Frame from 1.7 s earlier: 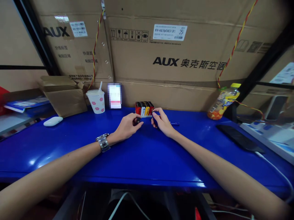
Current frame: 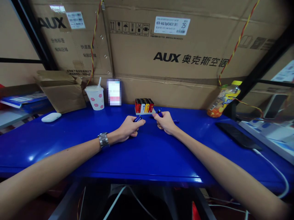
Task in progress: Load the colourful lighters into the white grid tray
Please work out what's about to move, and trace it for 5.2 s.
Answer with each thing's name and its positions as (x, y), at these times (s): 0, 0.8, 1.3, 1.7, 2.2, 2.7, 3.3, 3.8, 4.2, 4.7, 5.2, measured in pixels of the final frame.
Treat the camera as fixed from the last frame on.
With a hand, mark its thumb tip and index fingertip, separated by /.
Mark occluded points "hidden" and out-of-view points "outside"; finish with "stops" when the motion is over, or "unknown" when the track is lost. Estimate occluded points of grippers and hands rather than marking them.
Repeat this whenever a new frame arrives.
blue lighter: (160, 114) (157, 106) (156, 112) (161, 107) (155, 108) hidden hidden hidden hidden hidden hidden
blue lighter: (138, 119) (138, 121) (139, 121) (139, 122) (140, 122) (140, 121) (159, 109) (154, 109) hidden hidden hidden
blue lighter: hidden hidden (157, 122) (157, 122) (157, 122) (157, 122) (157, 122) (157, 122) (156, 122) (158, 109) (162, 106)
blue lighter: hidden hidden hidden hidden hidden hidden hidden (137, 120) (135, 114) (133, 112) (135, 114)
left hand: (149, 122)/(137, 124) (150, 125)/(137, 125) (150, 125)/(141, 127) (150, 126)/(141, 127) (150, 126)/(140, 128) (150, 126)/(144, 127) (137, 120)/(137, 118) (135, 121)/(132, 119) (140, 116)/(137, 115) (138, 111)/(135, 111) (139, 114)/(138, 113)
right hand: (150, 114)/(159, 118) (154, 109)/(155, 109) (152, 116)/(153, 116) (159, 101)/(157, 105) (156, 107)/(158, 106) (144, 111)/(147, 115) (159, 109)/(164, 109) (157, 110)/(155, 105) (160, 125)/(155, 122) (157, 110)/(156, 109) (156, 106)/(163, 111)

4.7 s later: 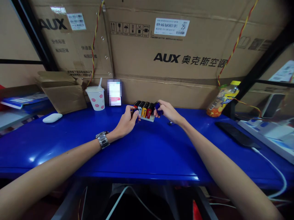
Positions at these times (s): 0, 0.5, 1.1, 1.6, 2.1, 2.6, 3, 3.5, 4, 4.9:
blue lighter: (134, 112) (136, 114) (136, 115) (136, 118) (137, 121) (139, 121) (154, 112) (154, 112) (154, 113) hidden
blue lighter: (170, 123) (170, 123) (170, 123) (170, 123) (170, 123) (170, 123) (170, 123) (170, 123) (170, 123) (157, 111)
left hand: (139, 111)/(136, 111) (140, 114)/(139, 113) (141, 115)/(139, 114) (144, 117)/(140, 120) (144, 122)/(137, 113) (144, 125)/(140, 112) (145, 124)/(141, 112) (145, 124)/(142, 114) (145, 125)/(143, 116) (145, 125)/(143, 117)
right hand: (158, 110)/(157, 109) (156, 106)/(163, 110) (156, 102)/(155, 108) (153, 109)/(157, 108) (159, 106)/(161, 109) (141, 117)/(143, 119) (157, 106)/(160, 110) (156, 107)/(157, 109) (166, 116)/(165, 116) (155, 109)/(159, 110)

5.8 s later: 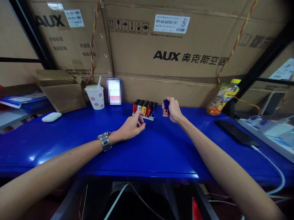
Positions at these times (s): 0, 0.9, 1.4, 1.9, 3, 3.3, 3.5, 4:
blue lighter: (166, 106) (155, 126) (155, 126) (154, 112) (153, 112) (153, 112) (154, 113) hidden
left hand: (145, 125)/(144, 117) (145, 125)/(145, 118) (144, 126)/(146, 123) (144, 127)/(146, 123) (145, 118)/(146, 116) (152, 109)/(154, 99) (159, 112)/(159, 103) (164, 109)/(164, 104)
right hand: (167, 94)/(165, 104) (153, 106)/(153, 110) (152, 131)/(149, 126) (153, 114)/(156, 108) (156, 102)/(160, 105) (162, 101)/(164, 105) (164, 102)/(165, 106) (165, 104)/(165, 108)

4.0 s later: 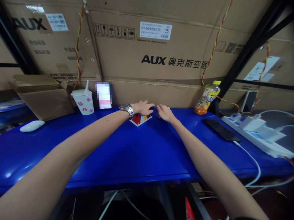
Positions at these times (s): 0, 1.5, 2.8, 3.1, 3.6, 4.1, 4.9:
white grid tray: (140, 120) (147, 117) (167, 109) (166, 107) (154, 108) (147, 112) (138, 117)
right hand: (156, 106)/(155, 110) (140, 106)/(142, 110) (164, 101)/(163, 104) (163, 99)/(160, 98) (154, 100)/(159, 97) (147, 109)/(155, 106) (141, 120)/(141, 118)

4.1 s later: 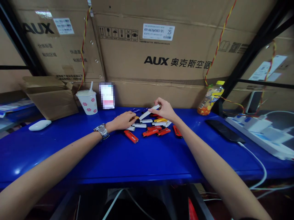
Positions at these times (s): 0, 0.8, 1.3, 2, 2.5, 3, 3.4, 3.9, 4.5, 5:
white grid tray: (149, 112) (141, 117) (140, 116) (142, 118) stops
red lighter: hidden hidden (115, 115) (115, 115) (116, 115) (120, 106) (124, 107) (122, 106) (127, 108) (129, 107)
red lighter: hidden hidden hidden (158, 113) (157, 114) (158, 114) (157, 106) (162, 105) (160, 105) (158, 105)
left hand: (137, 119)/(135, 121) (137, 122)/(134, 121) (133, 120)/(131, 121) (127, 109)/(127, 111) (119, 114)/(113, 116) (125, 109)/(123, 108) (127, 103)/(127, 107) (129, 103)/(125, 111) (132, 110)/(126, 114) (133, 105)/(131, 108)
right hand: (150, 110)/(158, 106) (144, 120)/(144, 118) (159, 112)/(154, 112) (160, 118)/(155, 117) (159, 115)/(156, 116) (157, 116)/(155, 114) (157, 103)/(155, 106) (155, 102)/(162, 110) (155, 107)/(161, 110) (153, 104)/(157, 111)

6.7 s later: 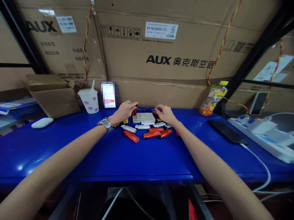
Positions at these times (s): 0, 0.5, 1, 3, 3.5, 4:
red lighter: hidden hidden (127, 112) (125, 103) (127, 102) (135, 110)
left hand: (135, 107)/(139, 104) (137, 106)/(138, 104) (124, 114)/(125, 114) (132, 104)/(128, 104) (133, 99)/(130, 102) (138, 108)/(136, 112)
right hand: (156, 110)/(154, 111) (158, 116)/(154, 113) (157, 116)/(155, 113) unknown

